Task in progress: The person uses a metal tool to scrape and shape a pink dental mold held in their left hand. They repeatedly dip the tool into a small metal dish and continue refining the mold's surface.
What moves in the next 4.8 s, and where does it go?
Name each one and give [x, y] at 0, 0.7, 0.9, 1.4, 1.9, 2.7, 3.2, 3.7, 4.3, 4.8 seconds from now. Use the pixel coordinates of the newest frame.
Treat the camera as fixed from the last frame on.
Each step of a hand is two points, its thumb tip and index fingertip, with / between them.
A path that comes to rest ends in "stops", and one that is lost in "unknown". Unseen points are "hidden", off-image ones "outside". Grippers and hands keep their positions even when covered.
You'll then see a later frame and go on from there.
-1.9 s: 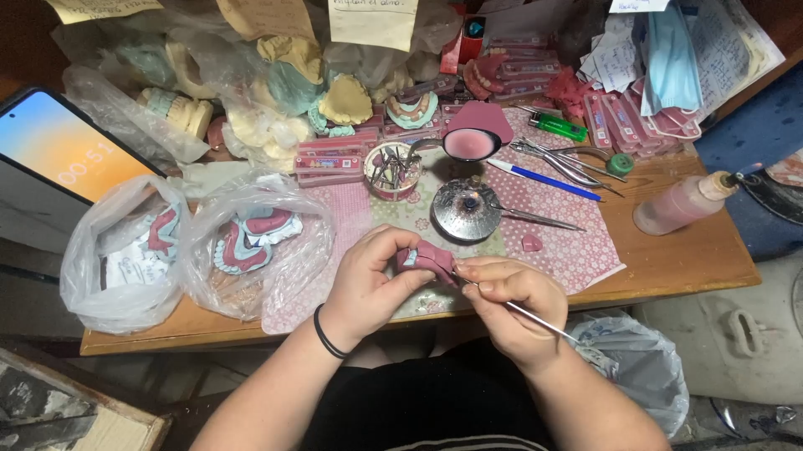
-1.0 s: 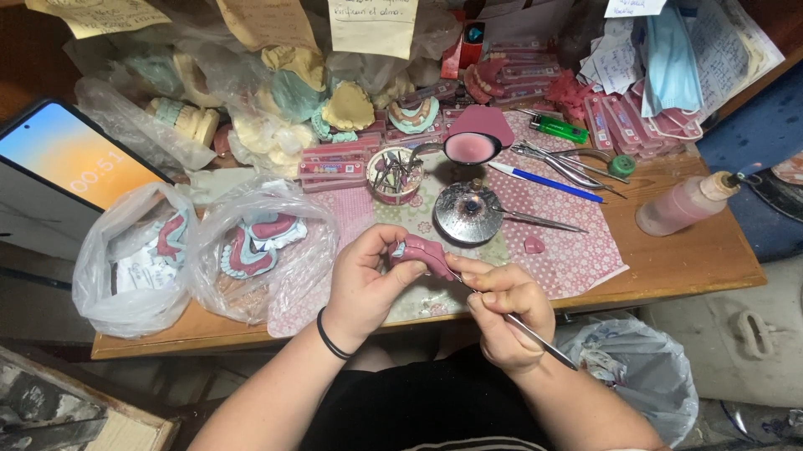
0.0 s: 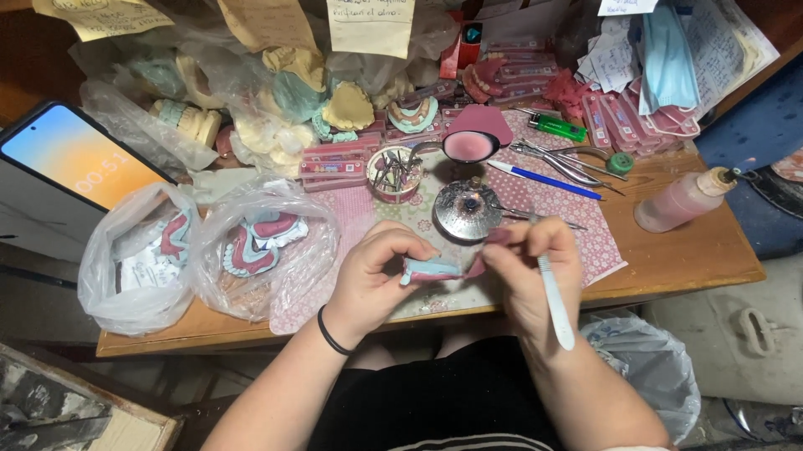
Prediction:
pink wax dental mold on blue cast: [429, 269] [424, 267] [427, 270] [426, 275] [425, 277] [427, 280] [428, 277] [431, 272] [370, 233] [383, 236]
metal scalpel carving tool: [552, 291] [625, 295] [559, 289] [526, 287] [526, 293] [529, 299] [526, 307] [530, 305] [418, 344] [522, 300]
long pink wax strip: [478, 264] [566, 246] [588, 241] [588, 241] [588, 241] [588, 241] [588, 241] [588, 241] [588, 241] [600, 238]
left hand: [442, 277]/[428, 259] [410, 269]/[432, 257] [421, 271]/[437, 256] [432, 283]/[436, 265] [430, 284]/[436, 269] [427, 286]/[436, 271] [425, 280]/[435, 266] [428, 282]/[430, 263] [381, 234]/[353, 208] [390, 238]/[364, 213]
right hand: [482, 242]/[534, 250] [612, 267]/[587, 215] [514, 281]/[505, 261] [468, 295]/[489, 286] [464, 300]/[485, 294] [465, 298]/[484, 298] [471, 295]/[492, 298] [489, 283]/[506, 289] [388, 362]/[392, 286] [480, 323]/[524, 245]

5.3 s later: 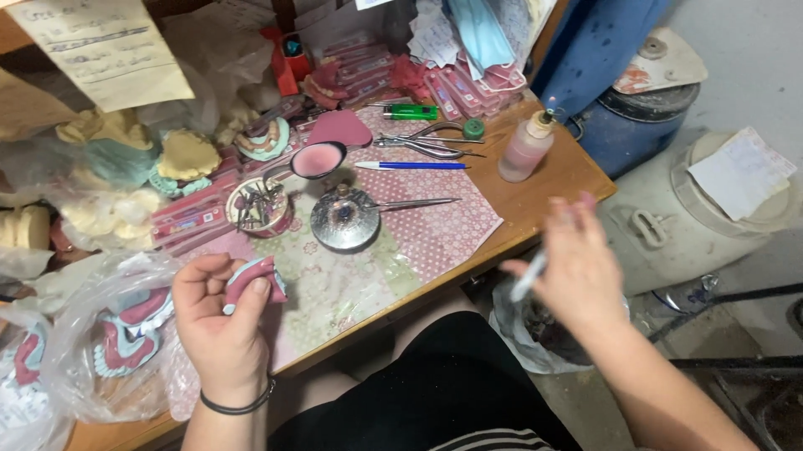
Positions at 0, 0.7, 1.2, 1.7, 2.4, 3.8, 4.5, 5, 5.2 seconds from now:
pink wax dental mold on blue cast: [255, 283] [281, 283] [294, 281] [279, 275] [295, 275] [302, 289] [302, 297] stops
metal scalpel carving tool: [529, 274] [538, 183] [537, 200] [411, 317] [397, 322] [488, 225] [393, 304] [379, 301] [380, 304]
pink plastic alcohol torch bottle: [527, 147] [524, 143] [519, 158] [366, 288] [342, 299] [500, 155] stops
left hand: [263, 281]/[223, 265] [287, 280]/[278, 264] [297, 287]/[274, 251] [283, 289]/[263, 269] [299, 286]/[253, 261] [315, 292]/[313, 273] [313, 293]/[311, 276] stops
right hand: [500, 269]/[550, 210] [503, 159]/[547, 152] [504, 174]/[547, 171] [365, 324]/[394, 289] [352, 326]/[390, 299] [527, 229]/[470, 192] [330, 302]/[349, 297] [322, 300]/[340, 299] [324, 300]/[340, 300]

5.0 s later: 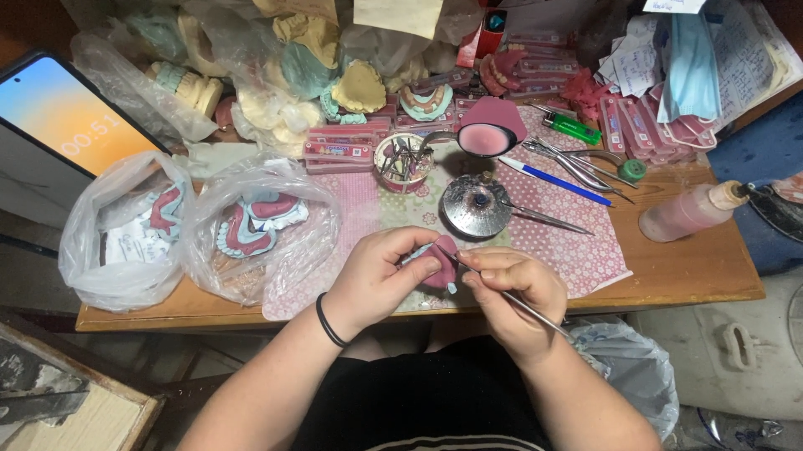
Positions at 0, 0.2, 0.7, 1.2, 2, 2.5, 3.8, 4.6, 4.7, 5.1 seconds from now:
pink wax dental mold on blue cast: [437, 263] [435, 261] [436, 259] [437, 254] [435, 249] [441, 248] [428, 279] [428, 283] [428, 285] [429, 290]
metal scalpel carving tool: [517, 301] [517, 305] [522, 310] [518, 309] [523, 319] [563, 304] [562, 298] [533, 296] stops
left hand: [450, 267]/[454, 251] [453, 267]/[457, 252] [450, 262]/[453, 252] [446, 257]/[447, 247] [432, 250]/[433, 242] [442, 255]/[450, 240] [431, 271]/[447, 251] [433, 274]/[450, 253] [435, 276]/[451, 255] [438, 283]/[453, 262]
right hand: [457, 274]/[478, 281] [459, 275]/[476, 282] [469, 280]/[487, 290] [473, 281]/[489, 292] [489, 299]/[503, 299] [508, 273]/[516, 270] [510, 299]/[499, 291] [472, 313]/[495, 307] [470, 315]/[495, 311] [472, 319]/[493, 316]

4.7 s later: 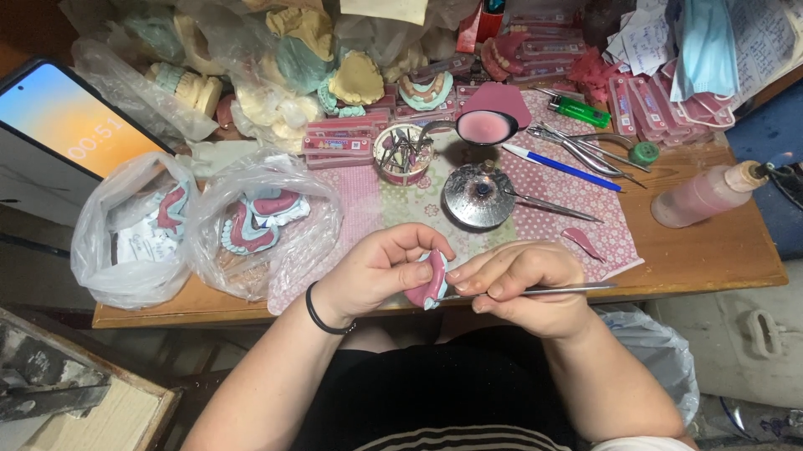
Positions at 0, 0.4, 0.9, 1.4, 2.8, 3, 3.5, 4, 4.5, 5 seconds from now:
pink wax dental mold on blue cast: [429, 279] [430, 284] [430, 259] [431, 255] [449, 243] [446, 243] [451, 243] [465, 271] [465, 268] [462, 261]
metal scalpel carving tool: [534, 291] [538, 293] [675, 285] hidden [535, 321] [531, 317] [539, 324] [713, 245] [649, 331] [545, 310]
pink plastic alcohol torch bottle: [704, 195] [704, 195] [704, 195] [704, 195] [505, 274] [499, 270] [507, 275] [707, 206] [704, 224] [704, 224]
left hand: [435, 270]/[452, 248] [439, 277]/[455, 255] [436, 257]/[438, 233] [435, 262]/[424, 229] [449, 269]/[431, 213] [444, 269]/[424, 215] [448, 267]/[426, 219] [468, 273]/[472, 262] [464, 271]/[459, 261] [469, 261]/[457, 249]
right hand: [469, 310]/[494, 305] [471, 314]/[493, 310] [605, 258]/[601, 254] [621, 274]/[626, 274] [487, 293]/[543, 298] [488, 291]/[537, 297] [498, 294]/[544, 304] [675, 215]/[739, 229] [668, 312]/[622, 254] [495, 281]/[502, 270]

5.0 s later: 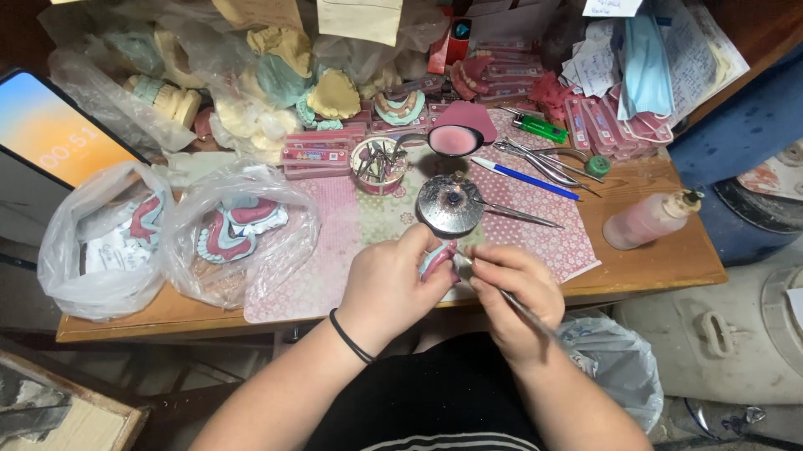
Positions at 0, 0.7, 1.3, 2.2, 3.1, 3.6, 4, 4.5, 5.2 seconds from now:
pink wax dental mold on blue cast: [438, 262] [438, 262] [442, 275] [441, 277] [460, 282] [451, 268] [466, 262] [455, 248] [448, 246]
metal scalpel carving tool: [514, 303] [505, 310] [507, 312] [504, 313] [546, 302] [710, 353] [689, 285] [582, 326] [584, 299]
pink plastic alcohol torch bottle: [646, 220] [646, 220] [646, 220] [646, 220] [646, 220] [646, 220] [664, 224] [545, 273] [536, 274]
left hand: [444, 262]/[433, 250] [440, 267]/[430, 256] [443, 275]/[438, 270] [437, 272]/[435, 266] [453, 280]/[450, 272] [448, 268]/[449, 243] [454, 270]/[460, 234] [443, 259]/[445, 231] [436, 257]/[437, 230]
right hand: [468, 278]/[474, 267] [456, 283]/[474, 293] [463, 288]/[478, 297] [465, 291]/[480, 302] [496, 257]/[537, 275] [698, 334]/[715, 331] [650, 244]/[703, 255] [504, 294]/[557, 281] [544, 284]/[544, 261]

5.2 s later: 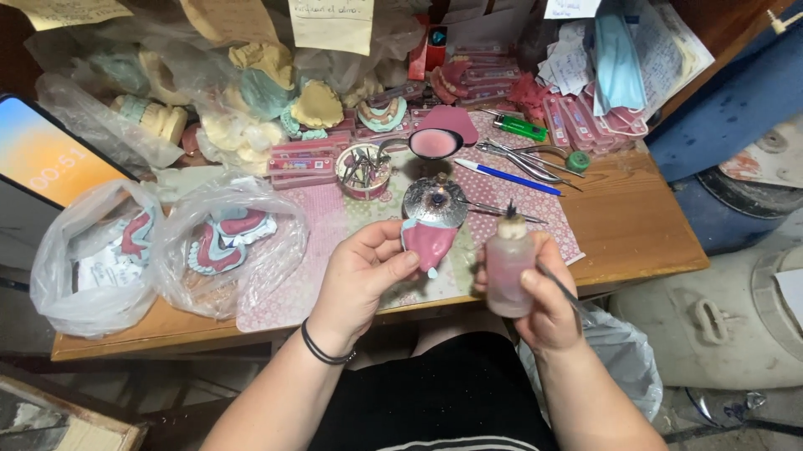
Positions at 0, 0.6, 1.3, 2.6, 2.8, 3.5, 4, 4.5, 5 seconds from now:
pink wax dental mold on blue cast: [429, 244] [428, 246] [436, 247] [443, 268] [447, 269] [426, 253] [418, 252] stops
metal scalpel carving tool: [561, 288] [592, 269] [518, 316] [641, 257] [650, 241] [493, 270] [470, 287] stops
pink plastic alcohol torch bottle: [509, 266] [557, 238] [492, 274] [641, 209] [646, 204] [635, 201] stops
left hand: [417, 255]/[418, 230] [419, 260]/[418, 231] [426, 259]/[424, 230] [432, 265]/[439, 250] [436, 264]/[446, 245] [416, 249]/[421, 226] [414, 251]/[420, 227] [409, 250]/[416, 225] [406, 251]/[414, 227]
right hand: [522, 276]/[523, 254] [528, 260]/[585, 234] [473, 296]/[524, 289] [608, 218]/[662, 229] [618, 213]/[672, 219] [454, 260]/[469, 240] [428, 259]/[442, 268] [426, 252]/[441, 265] [428, 258]/[444, 272]

